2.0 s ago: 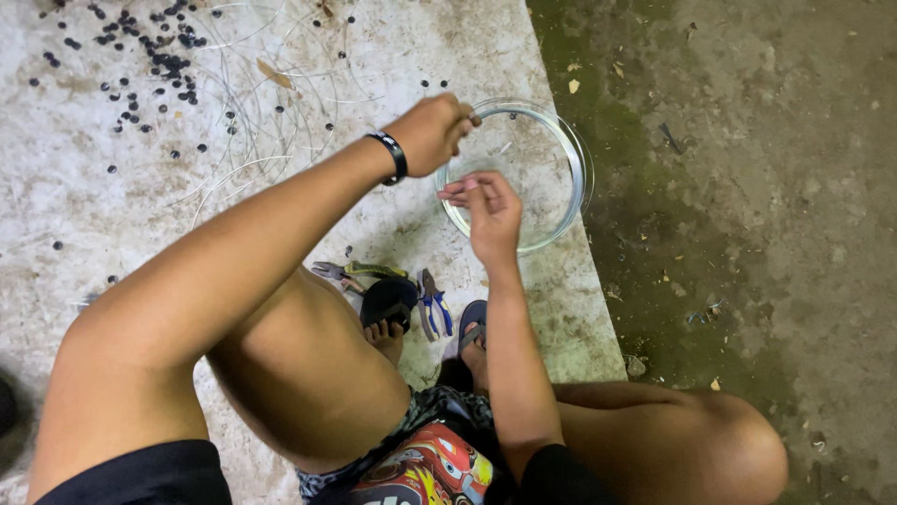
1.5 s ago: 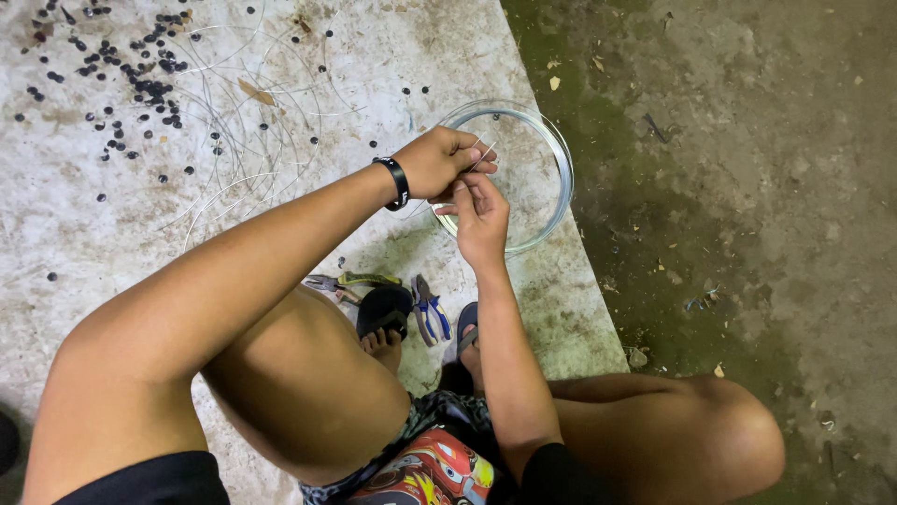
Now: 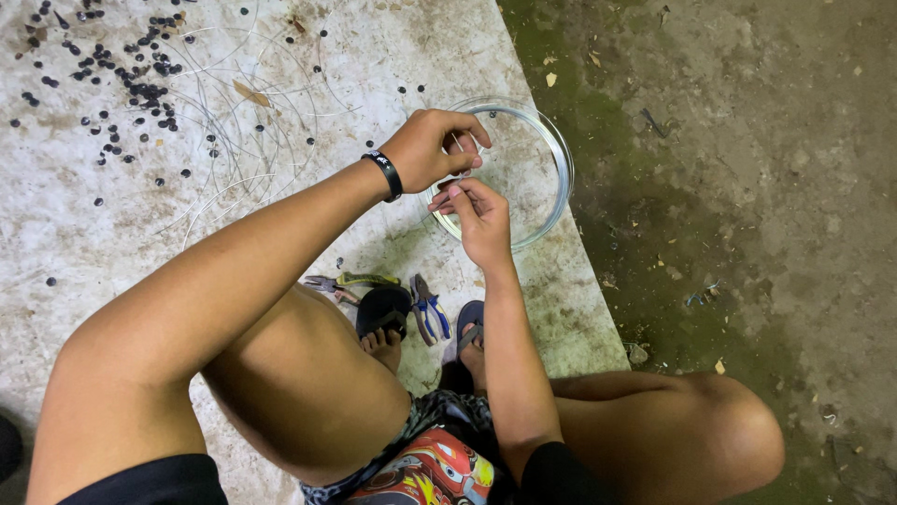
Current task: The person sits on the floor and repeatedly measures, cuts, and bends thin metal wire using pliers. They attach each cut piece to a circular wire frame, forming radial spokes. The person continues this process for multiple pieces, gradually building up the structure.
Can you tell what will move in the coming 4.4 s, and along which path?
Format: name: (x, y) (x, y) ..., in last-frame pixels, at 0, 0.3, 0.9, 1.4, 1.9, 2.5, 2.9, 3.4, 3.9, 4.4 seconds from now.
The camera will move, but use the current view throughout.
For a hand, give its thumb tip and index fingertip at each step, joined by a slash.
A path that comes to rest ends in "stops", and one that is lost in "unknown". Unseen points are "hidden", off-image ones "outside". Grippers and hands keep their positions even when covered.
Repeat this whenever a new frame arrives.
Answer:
length of thin wire: (460, 171) (459, 171) (462, 167) (490, 173) (516, 180) (516, 182) (478, 196) (477, 193) (499, 185) (473, 158)
left hand: (472, 162)/(482, 148) (469, 158)/(483, 142) (464, 158)/(486, 142) (472, 182)/(471, 177) (483, 197)/(481, 196) (487, 184)/(486, 183) (465, 197)/(469, 198) (467, 189)/(459, 180) (502, 178)/(508, 174) (477, 151)/(485, 149)
right hand: (453, 189)/(440, 193) (452, 187)/(442, 186) (453, 184)/(442, 185) (503, 167)/(493, 163) (543, 167)/(533, 159) (621, 174)/(653, 170) (473, 206)/(477, 198) (481, 202)/(480, 204) (502, 191)/(494, 190) (497, 198)/(493, 199)

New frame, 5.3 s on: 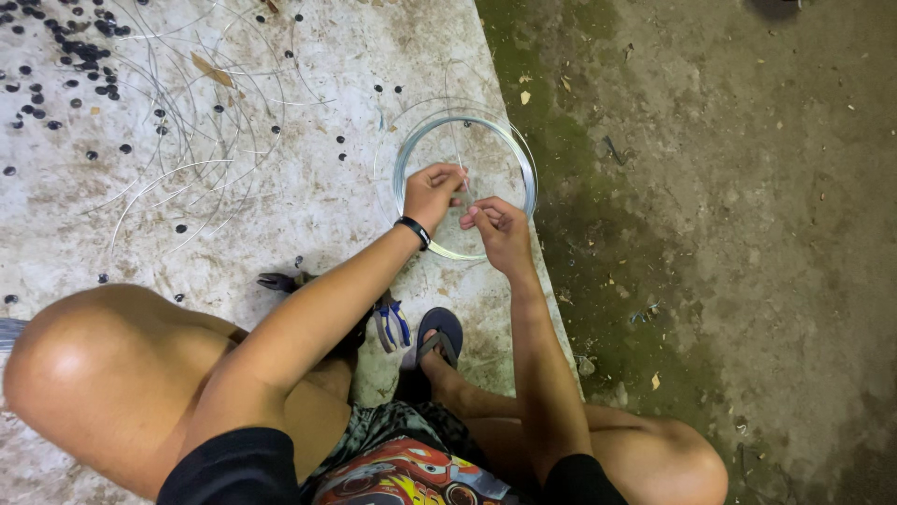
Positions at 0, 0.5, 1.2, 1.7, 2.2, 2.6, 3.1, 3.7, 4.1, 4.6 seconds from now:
blue-handled pliers: (390, 317) (390, 317) (390, 317) (390, 317) (390, 317) (390, 317) (390, 317) (393, 310) (399, 307) (458, 216)
length of thin wire: (461, 166) (438, 149) (442, 143) (443, 142) (448, 144) (448, 142) (449, 134) (448, 134) (445, 146) (443, 151)
left hand: (468, 163)/(472, 164) (441, 124)/(446, 125) (447, 130)/(454, 129) (447, 128)/(452, 129) (454, 133)/(461, 138) (451, 134)/(456, 136) (455, 127)/(461, 130) (447, 124)/(444, 140) (441, 144)/(442, 150) (432, 157)/(436, 162)
right hand: (470, 207)/(467, 208) (449, 220)/(447, 219) (436, 222)/(434, 222) (435, 222)/(432, 222) (433, 224)/(432, 223) (433, 224)/(431, 225) (429, 218)/(428, 216) (379, 331)/(413, 291) (391, 318)/(403, 302) (445, 234)/(446, 199)

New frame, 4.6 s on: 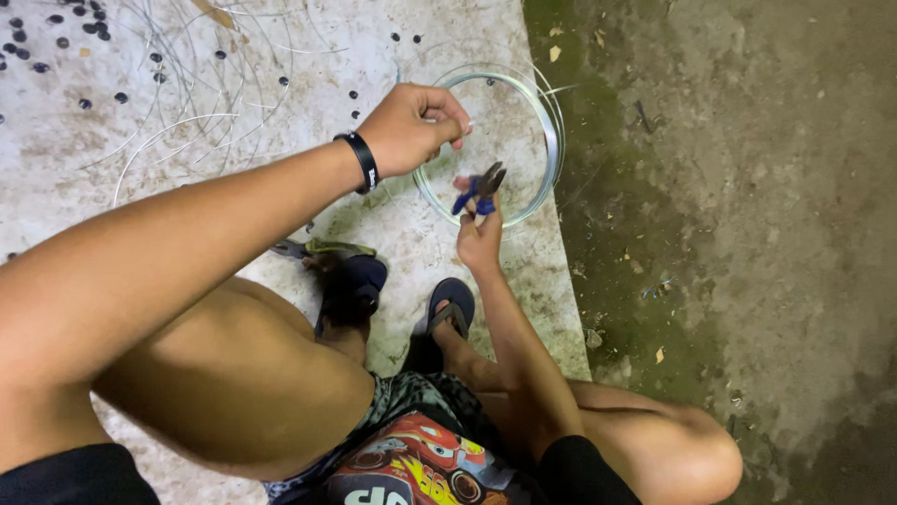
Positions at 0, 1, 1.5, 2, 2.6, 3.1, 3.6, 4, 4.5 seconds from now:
blue-handled pliers: (482, 192) (499, 163) (502, 164) (503, 164) (508, 169) (511, 170) (509, 156) (506, 159) (477, 155)
length of thin wire: (472, 123) (515, 140) (518, 141) (519, 141) (519, 147) (522, 145) (519, 133) (516, 136) (467, 109)
left hand: (460, 130)/(463, 135) (484, 155)/(485, 159) (491, 154)/(491, 159) (491, 154)/(492, 159) (493, 159)/(494, 163) (495, 157)/(496, 162) (482, 135)/(480, 140) (459, 97)/(452, 88) (459, 114)/(472, 99)
right hand: (465, 209)/(469, 172) (479, 169)/(485, 145) (481, 165)/(486, 144) (482, 163)/(489, 146) (478, 163)/(485, 153) (484, 160)/(488, 152) (484, 151)/(483, 144) (481, 154)/(485, 161) (460, 161)/(467, 164)

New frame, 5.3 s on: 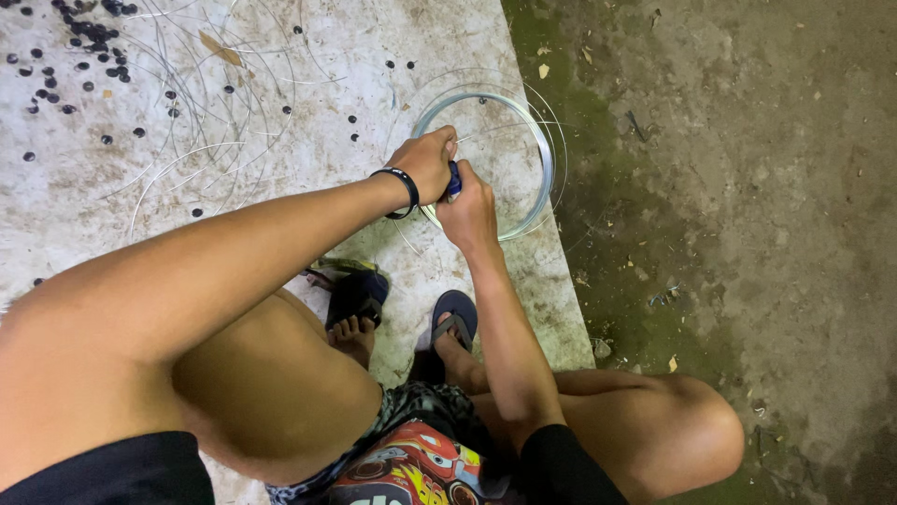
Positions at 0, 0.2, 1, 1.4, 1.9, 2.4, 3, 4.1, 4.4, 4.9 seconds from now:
blue-handled pliers: (453, 180) (451, 182) (414, 317) stops
length of thin wire: (457, 140) (449, 148) (447, 105) (439, 95) (422, 100) (264, 30) hidden hidden hidden hidden
coil of silver wire: (482, 166) (482, 166) (482, 166) (482, 166) (481, 176) (478, 180) (483, 185) (477, 164) stops
left hand: (449, 148)/(449, 155) (443, 147)/(443, 153) (444, 109)/(446, 121) (436, 100)/(437, 116) (422, 107)/(423, 120) (264, 53)/(275, 34) (429, 85)/(463, 94) (473, 90)/(474, 78) (466, 90)/(440, 69) (451, 82)/(429, 69)
right hand: (441, 190)/(451, 178) (445, 193)/(450, 172) (459, 192)/(482, 173) (533, 134)/(551, 114) (508, 102)/(507, 98) (521, 104)/(517, 98) (562, 97)/(558, 83) (547, 132)/(539, 124) (545, 135)/(535, 128) (538, 138)/(529, 133)

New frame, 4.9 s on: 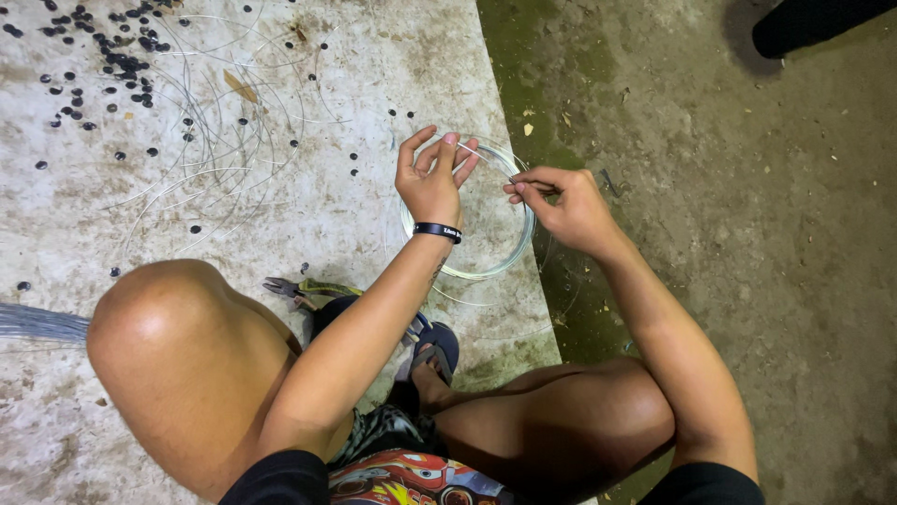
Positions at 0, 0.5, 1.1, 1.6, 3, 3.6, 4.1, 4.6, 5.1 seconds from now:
left hand: (450, 137)/(432, 126) (458, 147)/(440, 140) (468, 152)/(451, 138) (469, 150)/(448, 133) (437, 133)/(424, 123) (482, 157)/(468, 149) (439, 128)/(431, 124) (485, 159)/(477, 152) (438, 128)/(432, 123)

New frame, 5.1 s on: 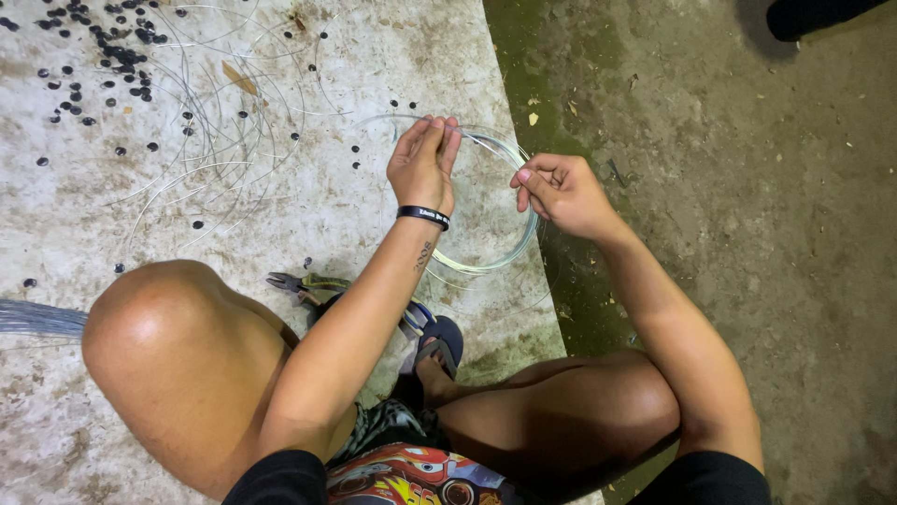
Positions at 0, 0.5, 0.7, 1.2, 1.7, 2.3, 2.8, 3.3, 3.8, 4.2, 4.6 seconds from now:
blue-handled pliers: (416, 317) (416, 317) (416, 317) (416, 317) (416, 317) (416, 317) (416, 317) (416, 317) (416, 317) (388, 279) (402, 226)
left hand: (436, 117)/(430, 112) (494, 162)/(488, 151) (485, 155)/(478, 145) (470, 142)/(463, 134) (527, 186)/(525, 168) (490, 189)/(482, 188) (490, 188)/(482, 186) (491, 202)/(481, 200) (472, 188)/(462, 188) (468, 179)/(457, 180) (454, 176)/(446, 178)
right hand: (521, 174)/(514, 187) (513, 178)/(510, 194) (514, 180)/(510, 193) (521, 180)/(515, 195) (527, 191)/(520, 203) (507, 201)/(503, 214) (512, 202)/(509, 213) (495, 209)/(497, 218) (402, 341)/(412, 322) (395, 311)/(407, 279) (387, 249)/(386, 237)

